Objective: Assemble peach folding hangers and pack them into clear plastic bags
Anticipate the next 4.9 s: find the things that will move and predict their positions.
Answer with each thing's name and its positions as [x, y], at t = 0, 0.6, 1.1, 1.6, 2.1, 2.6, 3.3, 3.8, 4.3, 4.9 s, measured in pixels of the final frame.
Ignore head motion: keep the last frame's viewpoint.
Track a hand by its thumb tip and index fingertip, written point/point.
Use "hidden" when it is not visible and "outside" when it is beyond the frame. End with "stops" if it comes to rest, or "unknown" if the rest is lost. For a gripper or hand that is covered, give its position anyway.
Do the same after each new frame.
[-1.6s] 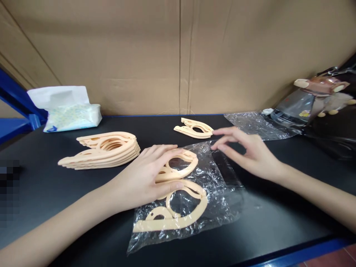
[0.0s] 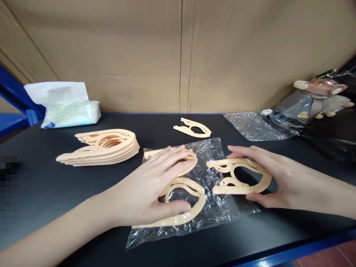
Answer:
clear plastic bag with hangers: [186, 193] [186, 186] [189, 184] [189, 184] [190, 185] [191, 186] [192, 187] [188, 188] [188, 189] [183, 189]
peach folding hanger: [240, 177] [208, 194] [204, 193] [186, 198] [185, 198] [173, 200] stops
peach folding hanger: [193, 128] [193, 128] [193, 128] [193, 128] [193, 128] [193, 128] [192, 128] [223, 127] [238, 176] [195, 173]
left hand: [189, 210]/[199, 162] [189, 230]/[199, 165] [192, 222]/[199, 166] [191, 221]/[199, 165] [191, 223]/[197, 166] [190, 222]/[199, 168] [197, 232]/[199, 168] [184, 175]/[184, 151] [176, 163]/[180, 152] [171, 156]/[177, 147]
right hand: [247, 190]/[229, 152] [223, 209]/[197, 165] [229, 201]/[206, 158] [212, 189]/[199, 160] [221, 197]/[201, 163] [226, 174]/[208, 155] [192, 138]/[192, 119] [226, 140]/[227, 115] [250, 190]/[238, 160] [211, 190]/[203, 156]

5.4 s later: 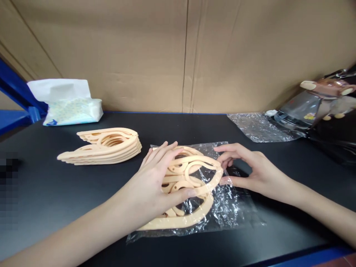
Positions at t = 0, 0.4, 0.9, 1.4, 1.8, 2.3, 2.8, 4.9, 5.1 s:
clear plastic bag with hangers: [192, 190] [191, 189] [191, 188] [195, 188] [200, 189] [193, 185] [182, 183] [176, 187] [180, 169]
peach folding hanger: [179, 208] [179, 208] [179, 208] [179, 208] [179, 208] [179, 208] hidden [173, 203] [178, 184]
peach folding hanger: [192, 175] [186, 174] [181, 173] [184, 173] [184, 173] [184, 173] [184, 173] [175, 170] [180, 157]
left hand: [195, 190]/[185, 151] [191, 197]/[188, 152] [190, 192]/[188, 152] [197, 196]/[200, 160] [199, 225]/[213, 183] [203, 211]/[208, 190] [213, 215]/[216, 208] unknown
right hand: [221, 182]/[212, 153] [219, 178]/[214, 151] [223, 181]/[208, 165] [232, 154]/[230, 138] [229, 161]/[223, 139] [198, 156]/[188, 134] [199, 158]/[182, 143] [197, 177]/[181, 158] [200, 161]/[186, 147]

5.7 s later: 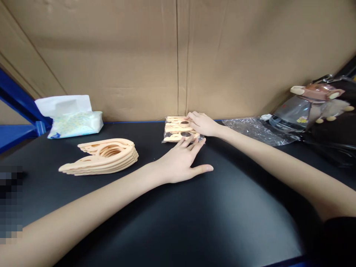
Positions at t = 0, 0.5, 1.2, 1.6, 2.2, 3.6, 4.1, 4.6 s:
clear plastic bag: [259, 131] [251, 133] [221, 235] [199, 207] [197, 206] [192, 195] [195, 190] [195, 194]
left hand: [214, 170]/[204, 140] [211, 180]/[206, 150] [190, 224]/[195, 179] [166, 184]/[172, 165] [169, 229]/[176, 164] [170, 245]/[180, 162] [165, 253]/[179, 163] [174, 220]/[178, 162]
right hand: [185, 125]/[185, 122] [230, 119]/[231, 119] [209, 200]/[226, 213] [219, 169]/[222, 175] [212, 204]/[191, 190] [209, 213]/[191, 166] [223, 200]/[203, 160] [176, 145]/[172, 129]

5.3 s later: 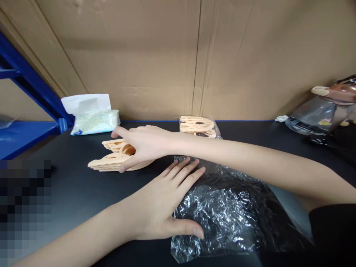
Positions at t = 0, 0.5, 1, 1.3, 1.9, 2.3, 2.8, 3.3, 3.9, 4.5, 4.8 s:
clear plastic bag: [223, 198] [224, 203] [221, 196] [221, 197] [220, 197] [218, 196] [215, 193] [213, 193] [215, 196] [216, 199] [215, 199]
peach folding hanger: [120, 151] [171, 126] [272, 157] [264, 175] [236, 168] [218, 164] [204, 164] [194, 165] [193, 168] stops
right hand: [112, 174]/[113, 139] [171, 147]/[162, 115] [269, 167]/[257, 135] [267, 191]/[249, 152] [255, 178]/[244, 154] [232, 174]/[231, 140] [224, 168]/[224, 146] [227, 174]/[218, 147] [229, 179]/[217, 151] [230, 185]/[214, 162] [230, 185]/[215, 162]

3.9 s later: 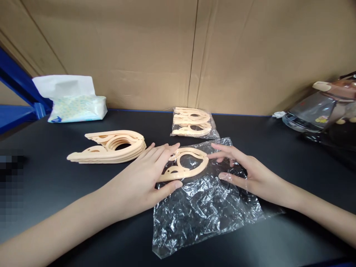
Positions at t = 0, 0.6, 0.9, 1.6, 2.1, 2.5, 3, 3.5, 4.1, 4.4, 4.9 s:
clear plastic bag: [205, 193] [205, 196] [205, 196] [209, 201] [207, 203] [208, 201] [209, 198] [205, 197] [205, 198] [204, 197] [201, 197]
peach folding hanger: [110, 145] [110, 145] [110, 145] [110, 145] [103, 146] [105, 146] [259, 145] [267, 191] [237, 193] [228, 191] [210, 198]
left hand: [181, 181]/[181, 147] [183, 184]/[177, 147] [183, 184]/[178, 149] [184, 185]/[184, 154] [182, 188]/[183, 155] [183, 188]/[181, 154] [190, 190]/[191, 156] [185, 191]/[191, 158] [187, 239]/[190, 162] unknown
right hand: [221, 175]/[210, 145] [221, 181]/[205, 157] [221, 181]/[207, 157] [200, 129]/[178, 132] [104, 168]/[90, 125] [112, 152]/[90, 120] [259, 156]/[251, 124] [277, 206]/[254, 164] [261, 199]/[242, 167] [253, 192]/[237, 165] [239, 200]/[231, 175]

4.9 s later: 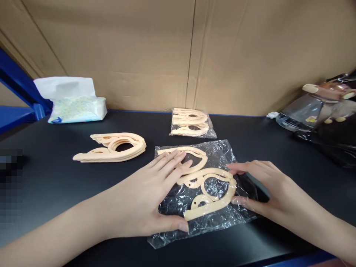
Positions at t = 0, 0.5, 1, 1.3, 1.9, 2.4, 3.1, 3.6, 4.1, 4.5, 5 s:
clear plastic bag: [199, 191] [199, 190] [198, 191] [201, 192] [202, 198] [200, 195] [199, 192] [207, 200] stops
peach folding hanger: [208, 193] [192, 197] [185, 198] stops
peach folding hanger: [112, 145] [112, 145] [112, 145] [112, 145] [110, 147] [160, 128] [252, 174] [219, 167] [199, 165] [189, 167] [189, 166]
left hand: [190, 233]/[190, 163] [181, 220]/[195, 163] [191, 234]/[196, 164] [189, 212]/[194, 163] [192, 217]/[194, 165] [191, 212]/[194, 164] [183, 163]/[184, 149] [183, 165]/[184, 149] [174, 146]/[182, 146] [180, 151]/[185, 150] [181, 158]/[183, 148]
right hand: [234, 194]/[227, 171] [254, 196]/[228, 179] [256, 193]/[224, 172] [231, 132]/[214, 129] [116, 161]/[108, 131] [169, 144]/[155, 110] [263, 189]/[245, 154] [231, 185]/[222, 147] [218, 175]/[217, 143] [211, 173]/[210, 148] [210, 174]/[207, 148]

